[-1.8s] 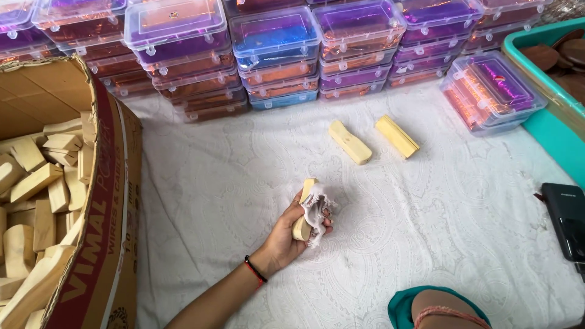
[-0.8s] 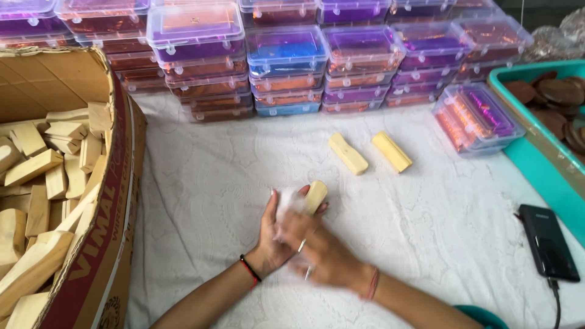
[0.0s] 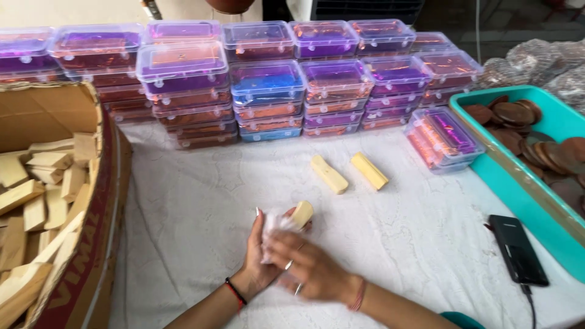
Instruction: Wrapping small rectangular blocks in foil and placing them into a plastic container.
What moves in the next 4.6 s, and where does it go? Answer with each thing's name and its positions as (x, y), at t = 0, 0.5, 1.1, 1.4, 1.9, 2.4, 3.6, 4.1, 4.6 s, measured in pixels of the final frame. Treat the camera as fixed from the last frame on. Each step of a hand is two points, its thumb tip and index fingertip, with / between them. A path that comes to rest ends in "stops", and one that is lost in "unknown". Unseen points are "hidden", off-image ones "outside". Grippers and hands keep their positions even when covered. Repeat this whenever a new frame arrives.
pale wooden block: (294, 222) (308, 241) (286, 222) (295, 229) (288, 216) (287, 229) (284, 228) (301, 234) (286, 237)
white wiping cloth: (275, 233) (317, 211) (281, 214) (309, 209) (275, 236) (297, 207) (299, 208) (309, 203) (308, 210)
left hand: (257, 211)/(295, 215) (298, 236)/(308, 231) (270, 218)/(287, 223) (282, 223)/(303, 223) (268, 218)/(294, 230) (274, 217)/(294, 229) (275, 215)/(290, 227) (297, 236)/(309, 222) (267, 217)/(293, 219)
right hand: (287, 263)/(279, 234) (318, 215)/(314, 214) (291, 250)/(284, 231) (314, 217)/(309, 200) (285, 272)/(269, 254) (300, 240)/(289, 226) (304, 230)/(295, 210) (320, 210)/(311, 202) (297, 248)/(291, 220)

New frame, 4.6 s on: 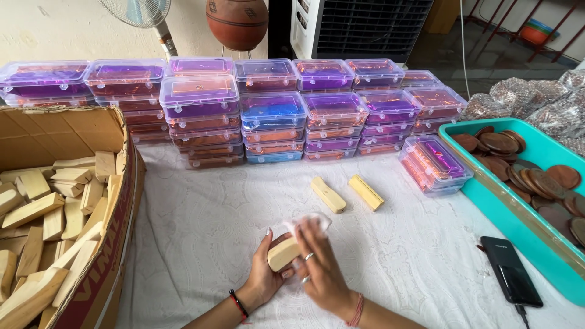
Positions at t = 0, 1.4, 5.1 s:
pale wooden block: (286, 252) (300, 217) (343, 176)
pale notched wooden block: (328, 195) (328, 204) (342, 171)
white wiping cloth: (308, 224) (345, 245) hidden
left hand: (269, 232)/(294, 236) (299, 212)/(309, 216) (336, 193)/(339, 161)
right hand: (297, 260)/(292, 233) (333, 222)/(341, 207) unknown

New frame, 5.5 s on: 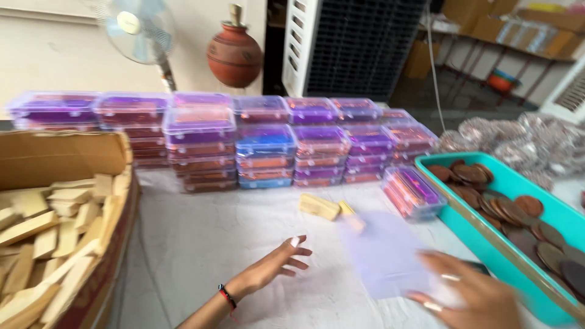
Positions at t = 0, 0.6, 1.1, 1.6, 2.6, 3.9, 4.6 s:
white wiping cloth: (445, 292) (290, 244) (253, 248) (262, 277) (289, 249) (359, 223) (298, 223)
clear hinged plastic container: (388, 254) (272, 255) (286, 256) (282, 259) (278, 255) (294, 276) (287, 277)
left hand: (294, 246)/(302, 235) (256, 253)/(257, 237) (267, 274)/(262, 240) (245, 246)/(253, 237) (272, 273)/(249, 227) (260, 254)/(270, 260) (255, 256)/(268, 249)
right hand: (428, 301)/(437, 260) (288, 255)/(298, 229) (280, 267)/(265, 247) (279, 288)/(271, 280) (304, 262)/(298, 252) (362, 222)/(373, 216) (298, 260)/(287, 229)

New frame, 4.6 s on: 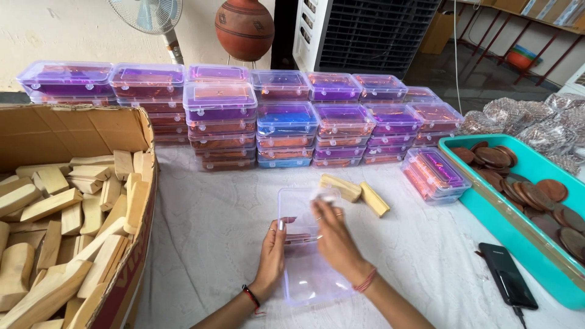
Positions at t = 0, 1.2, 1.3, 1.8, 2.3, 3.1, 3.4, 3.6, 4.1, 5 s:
white wiping cloth: (324, 196) (302, 231) (323, 225) (308, 259) (309, 245) (290, 287) (301, 250) (328, 219) (358, 200) (277, 243)
clear hinged plastic container: (313, 247) (316, 250) (316, 248) (303, 236) (298, 231) (298, 229) (284, 222) (291, 210) (292, 224) (292, 232)
left hand: (282, 227)/(293, 220) (281, 230)/(292, 225) (280, 229)/(293, 224) (271, 224)/(285, 219) (266, 224)/(279, 218) (255, 223)/(270, 218) (246, 209)/(262, 204) (252, 203)/(265, 198) (265, 223)/(269, 211) (246, 225)/(266, 214)
right hand: (324, 232)/(314, 202) (317, 241)/(306, 236) (332, 236)/(322, 232) (313, 263)/(304, 257) (311, 262)/(307, 258) (285, 305)/(287, 287) (296, 259)/(289, 247) (326, 222)/(312, 216) (353, 203)/(357, 191) (288, 273)/(270, 260)

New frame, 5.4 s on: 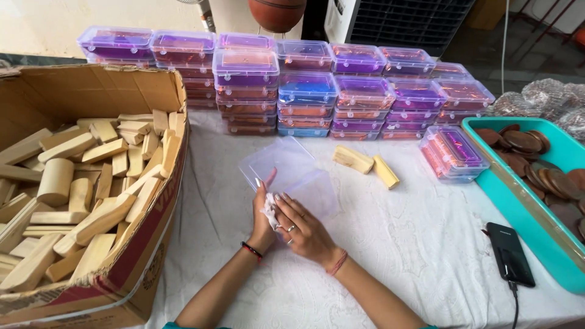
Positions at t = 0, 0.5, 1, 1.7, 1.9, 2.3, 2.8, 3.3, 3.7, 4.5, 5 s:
white wiping cloth: (270, 210) (285, 213) (287, 241) (326, 207) (351, 190) (301, 188) (305, 234) (303, 237) (314, 215) (246, 231) (203, 242)
clear hinged plastic container: (292, 183) (287, 181) (303, 184) (299, 188) (306, 187) (320, 201) (296, 180) (265, 187) (275, 172) stops
left hand: (262, 183)/(277, 171) (253, 182)/(268, 168) (289, 200)/(296, 181) (282, 196)/(293, 178) (290, 201)/(298, 179) (316, 238)/(319, 213) (296, 220)/(290, 178) (295, 205)/(288, 182) (292, 211)/(297, 190) (212, 237)/(209, 225) outside
right hand: (283, 224)/(280, 206) (301, 216)/(293, 214) (299, 218)/(299, 211) (321, 201)/(318, 190) (349, 186)/(343, 182) (314, 216)/(301, 202) (320, 224)/(311, 225) (297, 230)/(308, 191) (311, 211)/(322, 184) (297, 225)/(294, 215) (302, 219)/(298, 212)

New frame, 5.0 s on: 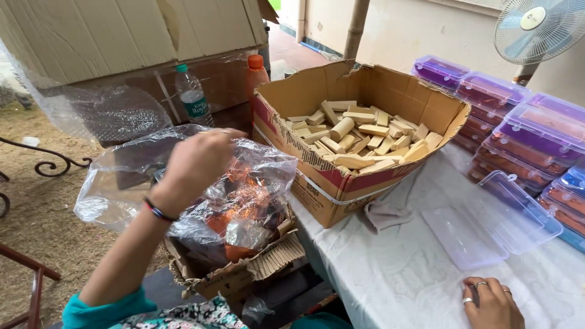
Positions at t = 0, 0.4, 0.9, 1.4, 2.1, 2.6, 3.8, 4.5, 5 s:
yellowish wooden block: hidden hidden hidden hidden outside outside outside (494, 292) (495, 292)
orange and silver foil sheet: hidden hidden hidden (256, 107) outside (479, 308) (467, 314) (466, 315) (465, 319)
left hand: (227, 153)/(239, 139) (192, 195)/(205, 182) (208, 195)/(210, 188) (237, 110)/(243, 126) outside (489, 311)/(500, 309) outside/(491, 295) (470, 289)/(493, 271) (472, 291)/(491, 275)
right hand: (467, 293)/(468, 283) (469, 296)/(470, 286) (469, 295)/(470, 284) (462, 290)/(464, 280) outside outside outside (496, 311)/(511, 294) (524, 315)/(524, 310)

